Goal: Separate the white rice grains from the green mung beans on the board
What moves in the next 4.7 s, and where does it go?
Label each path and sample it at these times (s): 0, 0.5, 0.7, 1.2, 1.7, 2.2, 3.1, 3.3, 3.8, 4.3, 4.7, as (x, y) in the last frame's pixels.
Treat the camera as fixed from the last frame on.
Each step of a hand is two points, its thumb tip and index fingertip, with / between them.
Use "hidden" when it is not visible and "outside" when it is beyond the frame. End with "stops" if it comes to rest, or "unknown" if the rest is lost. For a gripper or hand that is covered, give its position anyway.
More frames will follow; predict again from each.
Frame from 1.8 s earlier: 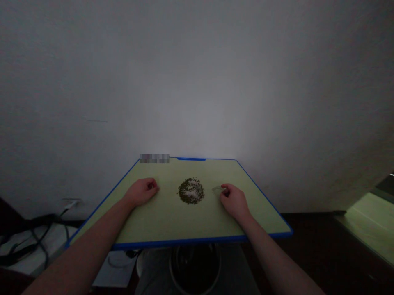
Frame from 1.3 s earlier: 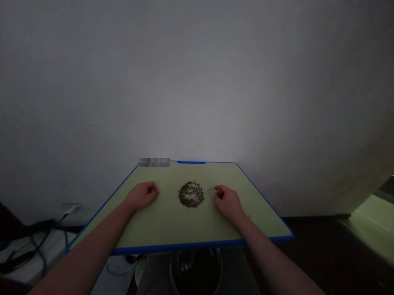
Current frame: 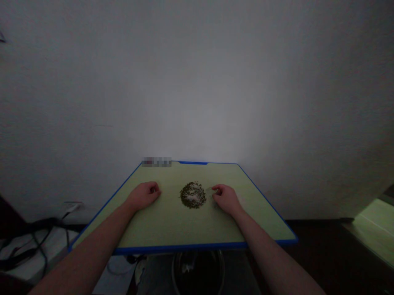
clear plastic scraper: (211, 195) (222, 197) (225, 198) (222, 193) (217, 190) (210, 196) (211, 200) (212, 200) (211, 204) (214, 201) (211, 201)
right hand: (212, 193)/(212, 188) (222, 192)/(223, 188) (225, 191)/(227, 188) (223, 187)/(225, 183) (221, 191)/(220, 184) (216, 195)/(211, 192) (218, 199)/(212, 196) (219, 198)/(214, 195) (218, 203)/(212, 201) (220, 199)/(216, 197) (217, 200)/(213, 198)

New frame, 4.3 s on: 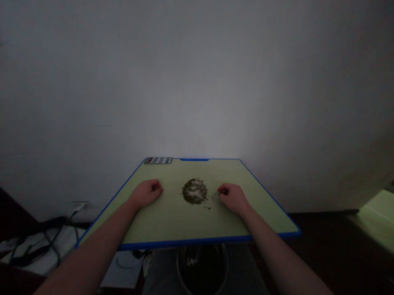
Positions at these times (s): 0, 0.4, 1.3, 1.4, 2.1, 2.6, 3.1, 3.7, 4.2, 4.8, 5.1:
clear plastic scraper: (216, 197) (213, 197) (222, 178) (219, 172) (202, 177) (220, 190) (216, 196) (219, 198) (220, 200) stops
right hand: (222, 195)/(217, 193) (219, 195)/(215, 194) (221, 173)/(222, 169) (219, 168)/(219, 165) (203, 173)/(202, 171) (220, 187)/(217, 182) (214, 191)/(215, 188) (221, 193)/(215, 190) (222, 196)/(214, 193) stops

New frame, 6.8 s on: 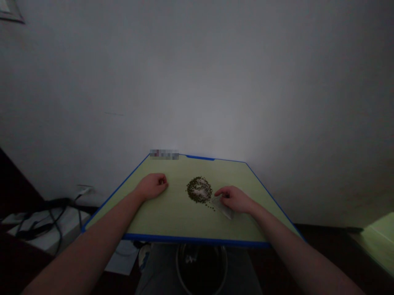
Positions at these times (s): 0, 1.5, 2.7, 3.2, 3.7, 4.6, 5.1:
clear plastic scraper: (222, 206) (215, 229) (214, 214) (229, 207) (226, 206) (236, 203) (233, 209)
right hand: (224, 201)/(215, 197) (213, 221)/(203, 222) (215, 210)/(217, 210) (233, 202)/(234, 203) (232, 203)/(231, 204) (241, 199)/(243, 200) (237, 204)/(238, 205)

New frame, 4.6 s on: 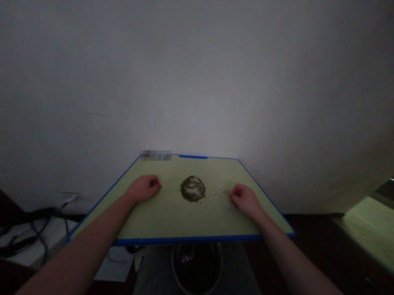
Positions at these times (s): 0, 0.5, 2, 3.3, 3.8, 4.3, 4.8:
clear plastic scraper: (228, 199) (225, 206) (223, 200) (219, 201) (213, 199) (240, 193) (218, 193)
right hand: (233, 195)/(234, 196) (229, 200)/(230, 201) (229, 194)/(227, 194) (222, 196)/(219, 193) (216, 195)/(213, 191) (246, 187)/(241, 180) (223, 197)/(219, 188)

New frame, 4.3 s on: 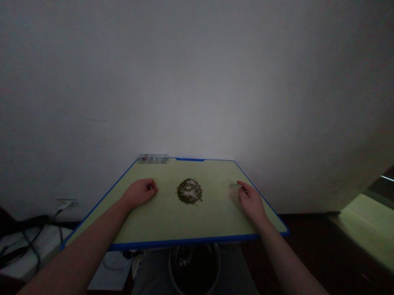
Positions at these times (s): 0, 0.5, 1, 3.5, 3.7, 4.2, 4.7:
clear plastic scraper: (235, 194) (214, 195) (220, 192) (194, 178) (193, 180) (199, 179) (206, 173)
left hand: (157, 189)/(154, 191) (158, 188)/(154, 192) (156, 187)/(153, 190) (161, 169)/(154, 175) stops
right hand: (241, 189)/(237, 182) (219, 199)/(215, 190) (225, 199)/(220, 194) (201, 176)/(195, 181) (198, 177)/(192, 182) (204, 175)/(198, 180) (213, 171)/(209, 172)

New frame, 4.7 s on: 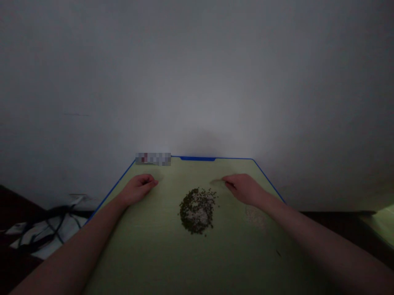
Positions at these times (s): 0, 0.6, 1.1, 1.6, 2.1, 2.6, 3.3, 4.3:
clear plastic scraper: (217, 184) (213, 200) (220, 199) (224, 204) (228, 221) (216, 225) (223, 223) (220, 234)
right hand: (227, 183)/(221, 183) (222, 199)/(214, 195) (228, 201)/(220, 192) (232, 213)/(226, 198) (235, 216)/(231, 211) (221, 232)/(214, 223) (235, 229)/(226, 218) (231, 240)/(219, 234)

